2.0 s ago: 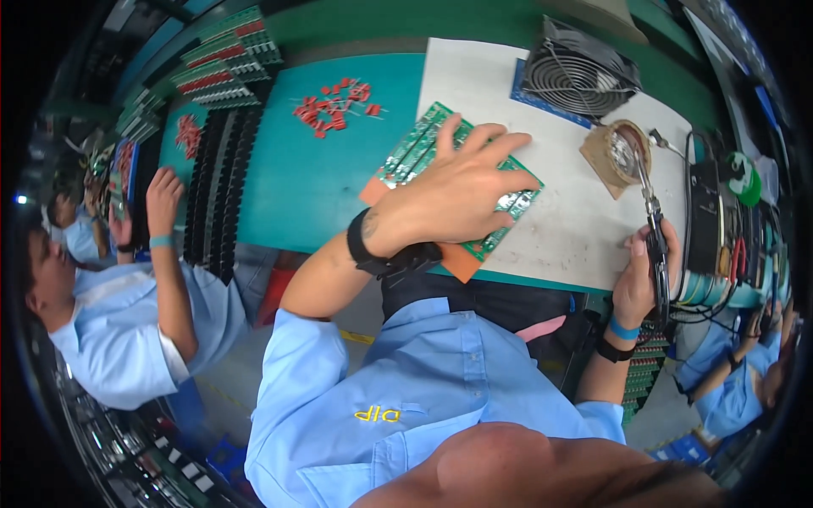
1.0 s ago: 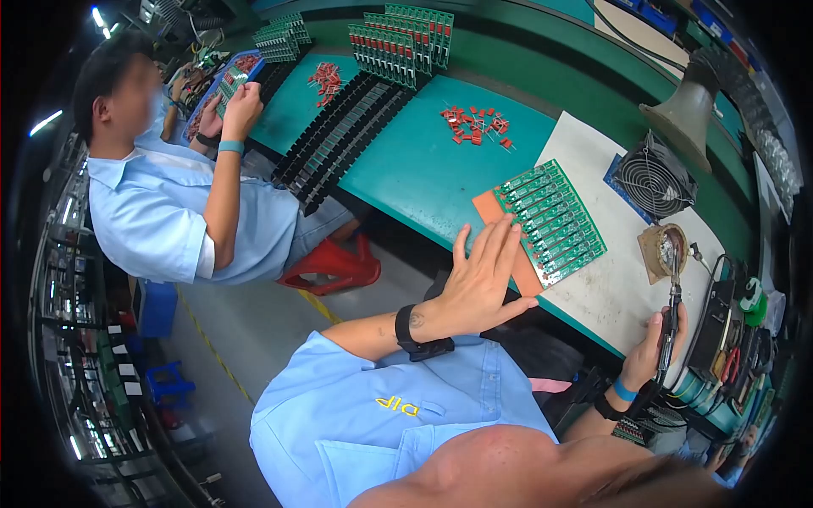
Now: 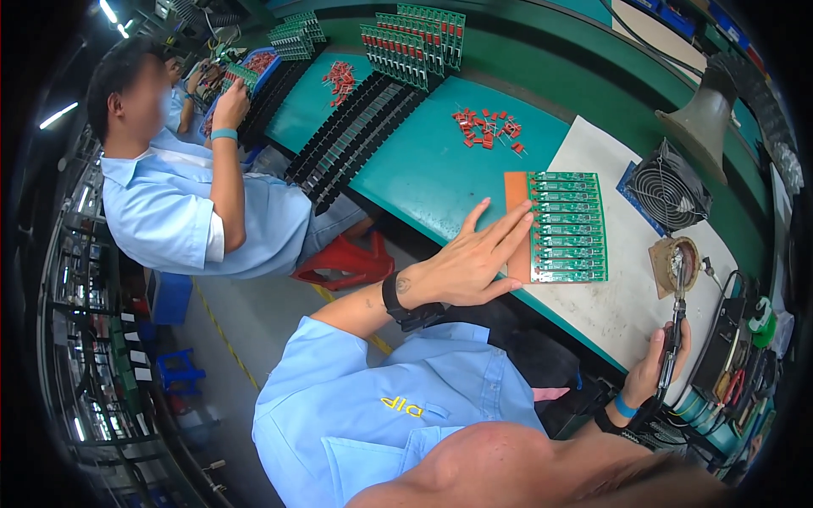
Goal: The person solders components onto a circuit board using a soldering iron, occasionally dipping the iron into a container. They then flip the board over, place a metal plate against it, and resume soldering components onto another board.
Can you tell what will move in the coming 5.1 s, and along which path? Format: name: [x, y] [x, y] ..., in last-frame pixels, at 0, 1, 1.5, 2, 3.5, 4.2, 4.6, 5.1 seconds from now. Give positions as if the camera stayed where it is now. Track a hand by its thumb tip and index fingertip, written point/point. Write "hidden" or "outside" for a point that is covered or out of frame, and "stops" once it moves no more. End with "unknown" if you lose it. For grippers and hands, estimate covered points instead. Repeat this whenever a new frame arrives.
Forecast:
orange backing plate: [518, 226] [535, 197] stops
black soldering iron with solder feeder: [673, 337] [609, 360] [606, 353] [602, 350] [606, 341] [672, 346] [615, 336] [612, 333]
left hand: [515, 283]/[528, 214] [502, 236]/[515, 190] [504, 241]/[537, 198] [504, 242]/[538, 201] [503, 244]/[540, 212] [499, 241]/[538, 211] [520, 247]/[538, 215] [520, 249]/[538, 217]
right hand: [662, 335]/[683, 322] [589, 374]/[613, 350] [586, 367]/[608, 341] [581, 359]/[602, 335] [587, 349]/[606, 326] [660, 339]/[681, 331] [596, 347]/[617, 323] [593, 342]/[613, 317]

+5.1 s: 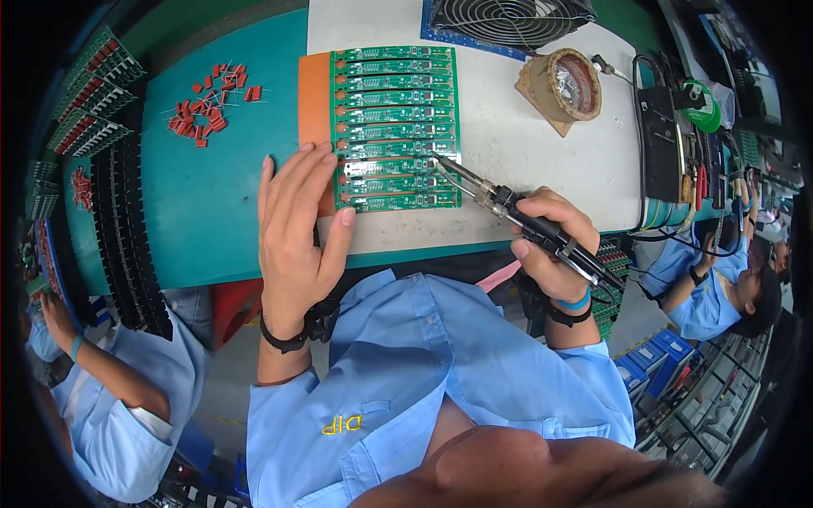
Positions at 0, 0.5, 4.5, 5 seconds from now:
black soldering iron with solder feeder: [528, 222] [543, 211] [535, 192] [532, 189]
right hand: [510, 246]/[518, 203] [522, 238]/[531, 193] [516, 214]/[523, 171] [513, 212]/[519, 168]

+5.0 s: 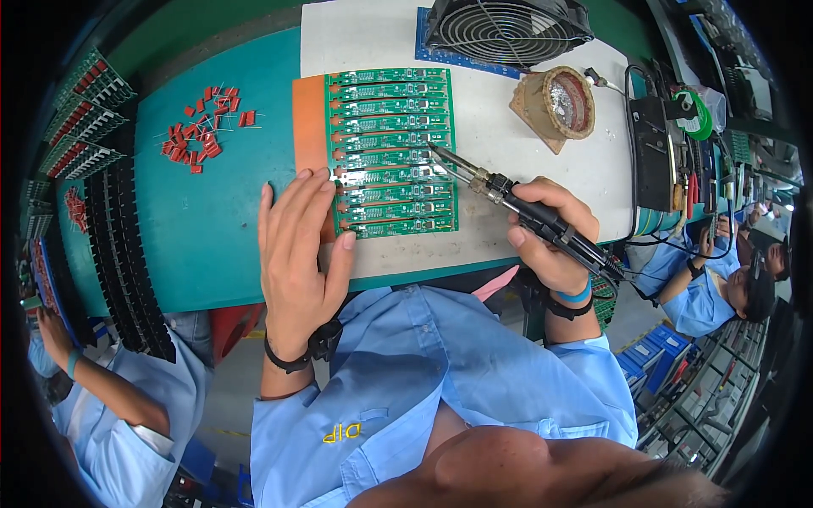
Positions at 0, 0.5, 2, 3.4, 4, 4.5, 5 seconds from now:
orange backing plate: [311, 157] [310, 157] hidden hidden [313, 155] [367, 192] [367, 192]
black soldering iron with solder feeder: [527, 210] [547, 210] [602, 201] [530, 198] [586, 210] [577, 191] [582, 216]
right hand: [509, 232]/[514, 189] [521, 234]/[532, 189] [564, 208]/[582, 177] [509, 217]/[514, 174] [555, 213]/[574, 176] [555, 189]/[580, 157] [550, 200]/[574, 165]

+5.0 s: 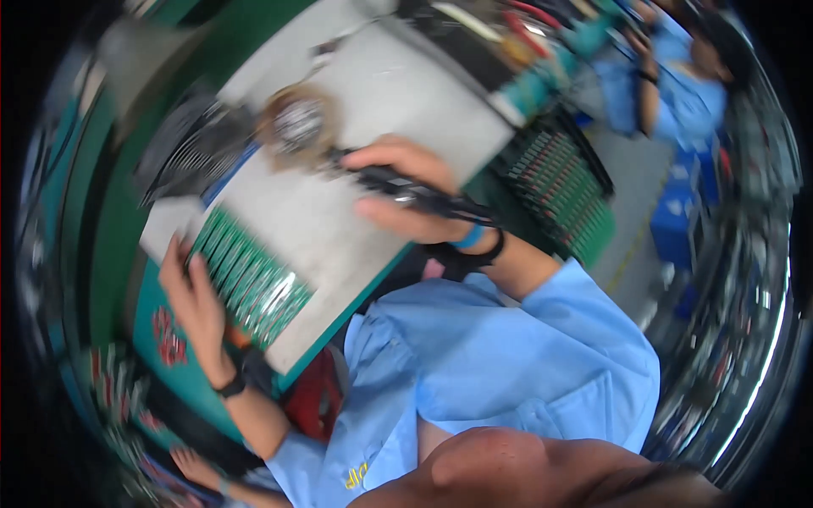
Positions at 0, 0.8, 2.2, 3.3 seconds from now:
orange backing plate: [236, 337] [233, 360] stops
black soldering iron with solder feeder: [406, 190] [358, 234] [417, 146] hidden
left hand: [194, 259]/[176, 236] [219, 262]/[189, 236] [222, 262]/[193, 235] [227, 263]/[196, 236]
right hand: [361, 211]/[350, 163] [366, 262]/[336, 228] [393, 191]/[391, 139] unknown

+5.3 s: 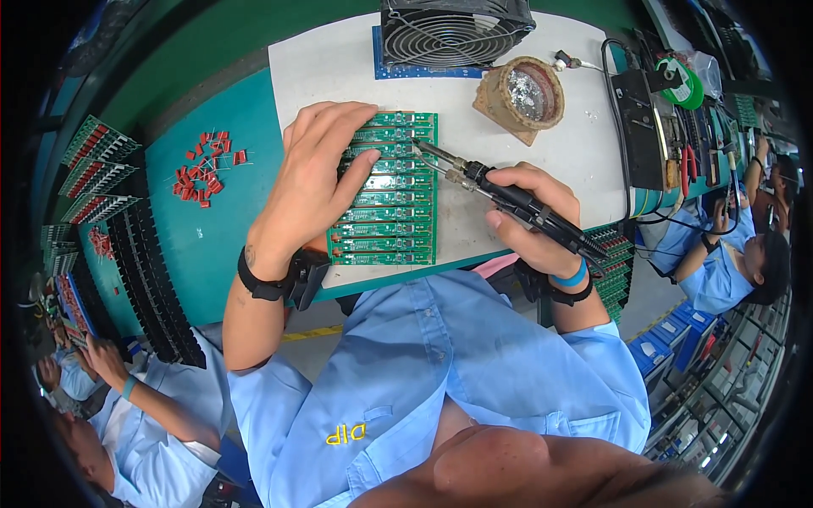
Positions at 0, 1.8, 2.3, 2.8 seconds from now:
black soldering iron with solder feeder: hidden [588, 187] [515, 188] [513, 184]

